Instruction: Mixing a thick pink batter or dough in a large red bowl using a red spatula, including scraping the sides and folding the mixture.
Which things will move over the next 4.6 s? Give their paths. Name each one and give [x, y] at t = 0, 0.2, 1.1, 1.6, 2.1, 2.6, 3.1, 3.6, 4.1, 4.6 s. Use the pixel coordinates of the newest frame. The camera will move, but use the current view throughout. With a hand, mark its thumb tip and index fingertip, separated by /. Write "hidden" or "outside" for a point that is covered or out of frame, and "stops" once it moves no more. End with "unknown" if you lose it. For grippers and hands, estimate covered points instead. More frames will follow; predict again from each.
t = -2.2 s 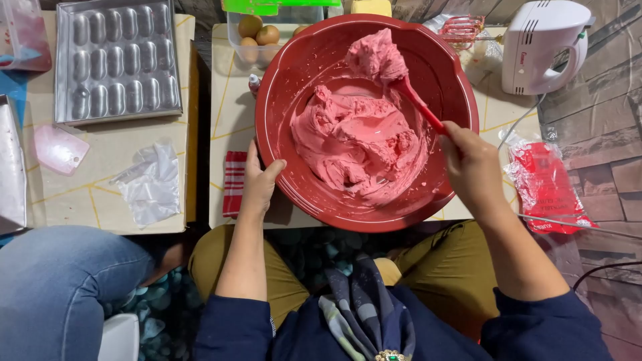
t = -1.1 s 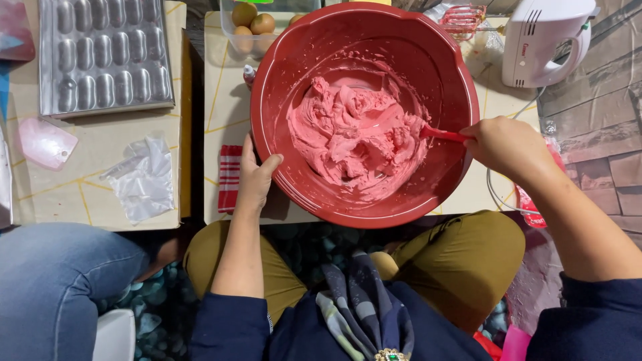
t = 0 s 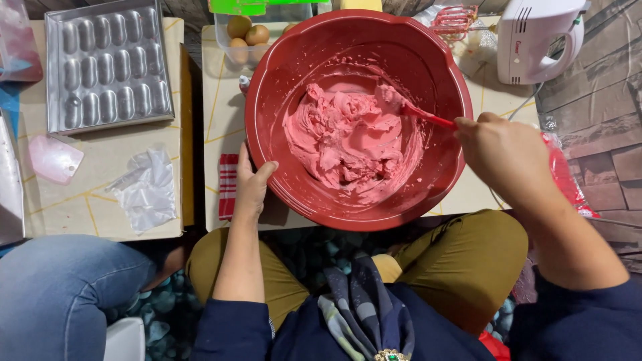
red spatula: [426, 116] [445, 130] [404, 96] [391, 132] [440, 148] [381, 146] [379, 147] [376, 136] [421, 107] [390, 133]
right hand: [464, 135]/[462, 135] [467, 120]/[478, 131] [430, 130]/[429, 107] [426, 158]/[418, 139] [466, 153]/[472, 159] [402, 159]/[401, 147] [404, 160]/[393, 151] [410, 154]/[398, 146] [447, 127]/[441, 116] [416, 153]/[407, 138]

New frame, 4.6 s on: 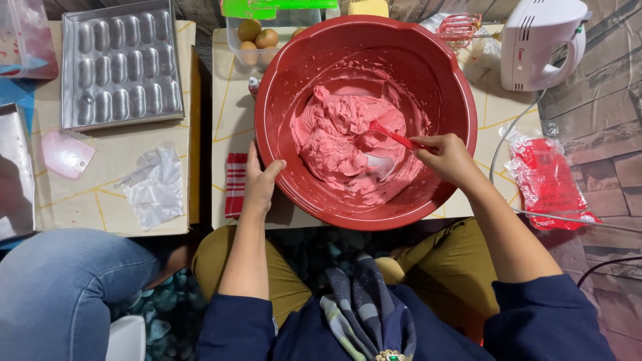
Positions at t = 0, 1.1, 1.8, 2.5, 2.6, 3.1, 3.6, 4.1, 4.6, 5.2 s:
large red mixing bowl: [365, 122] [365, 125] [367, 124] [368, 123] [367, 125] [367, 127] [375, 161] [372, 158] [370, 152] [370, 148]
red spatula: [394, 136] [388, 164] [407, 153] [395, 150] [404, 142] [422, 126] [420, 132] [399, 116] [379, 114] [413, 154]
left hand: [293, 162]/[263, 133] [294, 163]/[262, 136] [296, 165]/[265, 136] [294, 163]/[266, 134] [294, 163]/[265, 135] [313, 196]/[279, 176] [283, 152]/[244, 127] [284, 178]/[258, 151] [276, 155]/[252, 128] [305, 193]/[270, 181]
right hand: [419, 156]/[410, 141] [425, 181]/[412, 172] [434, 170]/[429, 156] [424, 168]/[416, 157] [442, 163]/[432, 150] [464, 155]/[460, 145] [446, 153]/[448, 149] [426, 120]/[426, 126] [405, 116]/[408, 112] [465, 168]/[458, 167]

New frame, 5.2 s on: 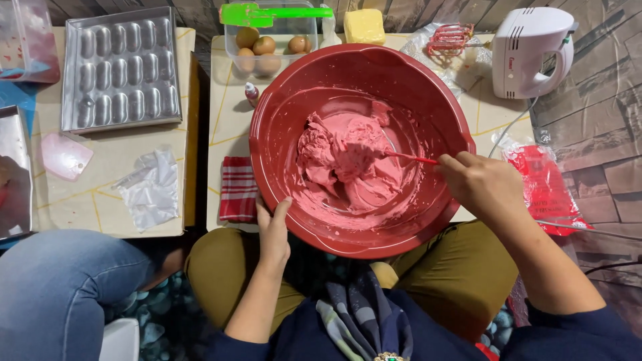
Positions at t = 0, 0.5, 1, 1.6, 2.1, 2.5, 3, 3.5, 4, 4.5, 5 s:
large red mixing bowl: [362, 150] [362, 152] [362, 150] [363, 151] [364, 151] [363, 151] [364, 150] [371, 142] stops
red spatula: [404, 156] [395, 186] [424, 153] [377, 131] [421, 138] [388, 129] [376, 106] [343, 122] [420, 128] [382, 116] [406, 151]
left hand: [298, 194]/[264, 182] [301, 195]/[268, 182] [302, 199]/[273, 180] [298, 205]/[272, 181] [306, 212]/[275, 190] [305, 211]/[274, 190] [285, 190]/[276, 165] [282, 138]/[284, 113] [283, 187]/[248, 170] [314, 204]/[279, 180] [285, 180]/[247, 158]
right hand: [455, 170]/[449, 170] [430, 196]/[431, 199] [447, 179]/[449, 182] [398, 139]/[395, 137] [445, 165]/[445, 162] [423, 151]/[418, 146] [401, 108]/[402, 107] [368, 116]/[372, 116] [468, 148]/[458, 136] [403, 121]/[398, 114] [466, 154]/[453, 151]

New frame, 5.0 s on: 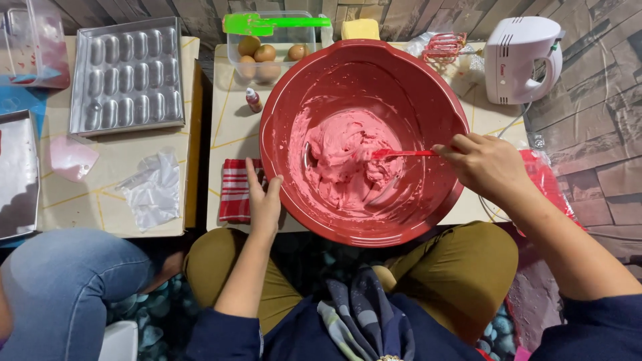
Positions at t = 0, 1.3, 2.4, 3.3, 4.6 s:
large red mixing bowl: [364, 142] [373, 151] [375, 163] stops
red spatula: [401, 153] [409, 142] [406, 130] [413, 135] [365, 127]
left hand: [283, 180]/[247, 159] [305, 187]/[270, 180] [301, 208]/[281, 174] [302, 200]/[277, 171] [301, 198]/[280, 172]
right hand: [459, 155]/[447, 153] [434, 167]/[428, 152] [435, 152]/[430, 138] [439, 153]/[434, 147] [388, 133]/[380, 125]

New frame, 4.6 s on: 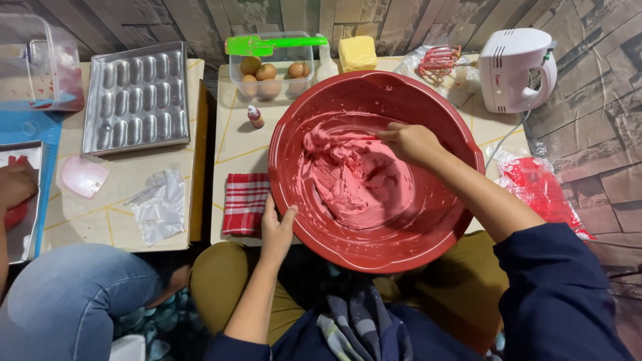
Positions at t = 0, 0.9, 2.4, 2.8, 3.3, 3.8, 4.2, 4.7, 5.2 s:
large red mixing bowl: [375, 170] [368, 167] [358, 168] stops
red spatula: [363, 138] [358, 131] [339, 149] [386, 177] [396, 133] [344, 175] [405, 160] [429, 164] [389, 168]
left hand: [300, 209]/[280, 184] [298, 214]/[271, 187] [283, 194]/[267, 171] [282, 193]/[268, 173] [287, 186]/[276, 171] [284, 184]/[275, 171] [281, 184]/[273, 170] [285, 186]/[274, 169] [286, 189]/[274, 171]
right hand: [385, 143]/[378, 135] [381, 135]/[376, 134] [363, 146]/[364, 147] [425, 175]/[417, 173] [419, 141]/[417, 144] [371, 171]/[360, 167] [451, 159]/[428, 151] [449, 164]/[455, 165] [402, 178]/[398, 165]

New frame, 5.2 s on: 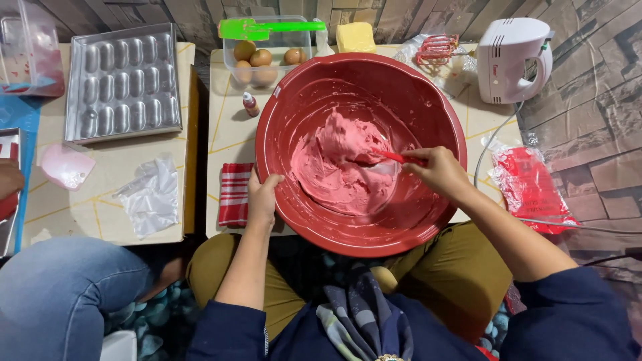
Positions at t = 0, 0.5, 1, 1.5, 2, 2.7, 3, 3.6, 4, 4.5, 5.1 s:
red spatula: [391, 156] [391, 170] [418, 157] [397, 187] [398, 151] [391, 190] [432, 169] [376, 210] [365, 185] [387, 163] [388, 192]
left hand: [288, 177]/[276, 159] [287, 178]/[275, 158] [280, 177]/[273, 162] [289, 178]/[275, 157] [288, 178]/[276, 158] [289, 179]/[276, 158] [280, 177]/[273, 162] [291, 189]/[277, 171] [307, 203]/[283, 185] [284, 148]/[266, 131] [282, 156]/[273, 140]
right hand: [405, 167]/[401, 153] [418, 181]/[409, 171] [455, 167]/[451, 167] [414, 193]/[407, 184] [416, 171]/[417, 156] [425, 196]/[417, 191] [472, 173]/[472, 184] [392, 219]/[387, 213] [380, 193]/[374, 190] [408, 186]/[403, 181] [422, 204]/[409, 198]

